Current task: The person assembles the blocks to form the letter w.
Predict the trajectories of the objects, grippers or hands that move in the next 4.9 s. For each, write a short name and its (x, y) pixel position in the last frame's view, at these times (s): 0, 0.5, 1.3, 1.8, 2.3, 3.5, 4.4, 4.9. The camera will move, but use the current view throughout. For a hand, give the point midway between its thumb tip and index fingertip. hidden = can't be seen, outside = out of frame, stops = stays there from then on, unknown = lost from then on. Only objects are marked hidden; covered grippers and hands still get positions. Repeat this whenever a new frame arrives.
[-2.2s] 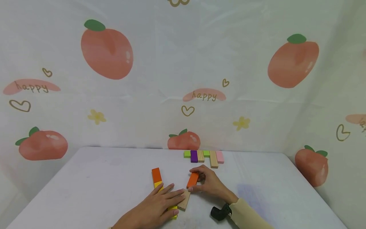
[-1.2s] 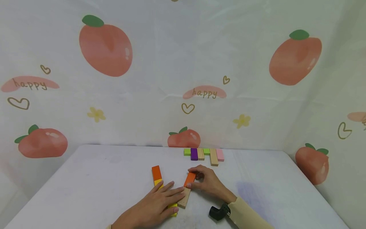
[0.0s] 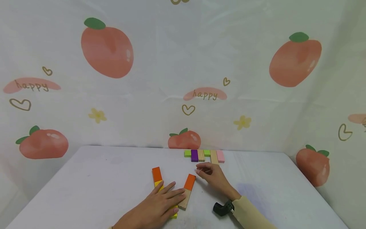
lime green cube: (188, 153) (188, 153) (188, 153) (188, 153) (188, 153) (187, 155) (200, 173) (199, 173)
left hand: (181, 204) (182, 202) (188, 190) stops
right hand: (195, 170) (196, 170) (196, 168) (196, 169) (195, 164) (184, 157) (197, 175) (196, 175)

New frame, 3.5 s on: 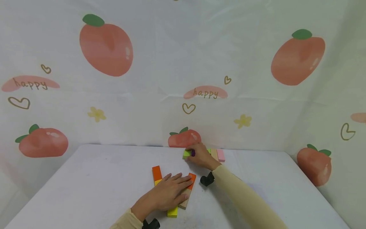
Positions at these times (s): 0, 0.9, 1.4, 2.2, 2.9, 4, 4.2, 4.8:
lime green cube: (187, 154) (200, 172) stops
right hand: (184, 156) (197, 175) (196, 175) (196, 175) (202, 173) (216, 181) stops

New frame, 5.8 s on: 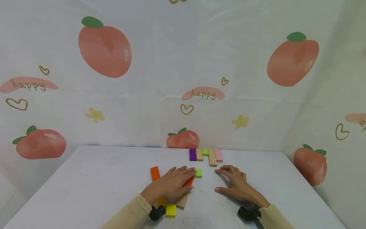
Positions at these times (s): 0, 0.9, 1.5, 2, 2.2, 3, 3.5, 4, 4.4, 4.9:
purple rectangular block: (193, 155) (193, 155) (193, 155) (193, 155) (193, 155) (193, 155) (193, 153) (205, 158) (211, 173) (209, 184)
right hand: (214, 181) (214, 182) (210, 164) (197, 153) (194, 154) (191, 155) (192, 154) (204, 159) (211, 174) (209, 184)

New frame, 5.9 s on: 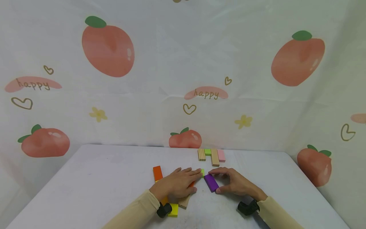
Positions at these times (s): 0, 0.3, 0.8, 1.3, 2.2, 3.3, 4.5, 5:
right hand: (211, 183) (211, 183) (216, 179) (216, 179) (220, 180) stops

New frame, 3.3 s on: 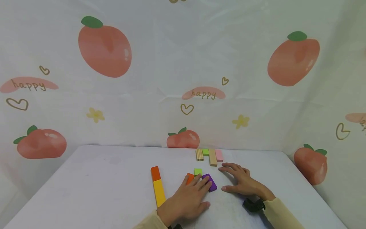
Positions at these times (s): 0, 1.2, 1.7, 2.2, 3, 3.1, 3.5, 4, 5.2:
striped wooden block: (200, 155) (200, 155) (200, 155) (200, 155) (200, 154) (200, 154) (200, 154) (209, 157) (225, 195)
right hand: (219, 180) (219, 180) (219, 179) (211, 160) (198, 156) (198, 157) (198, 156) (208, 159) (225, 195)

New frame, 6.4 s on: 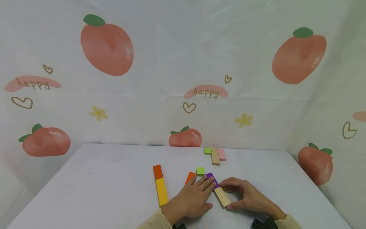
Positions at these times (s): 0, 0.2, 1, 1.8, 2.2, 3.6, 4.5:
right hand: (222, 196) (221, 196) (221, 196) (228, 183) (228, 184) (231, 182) (229, 174)

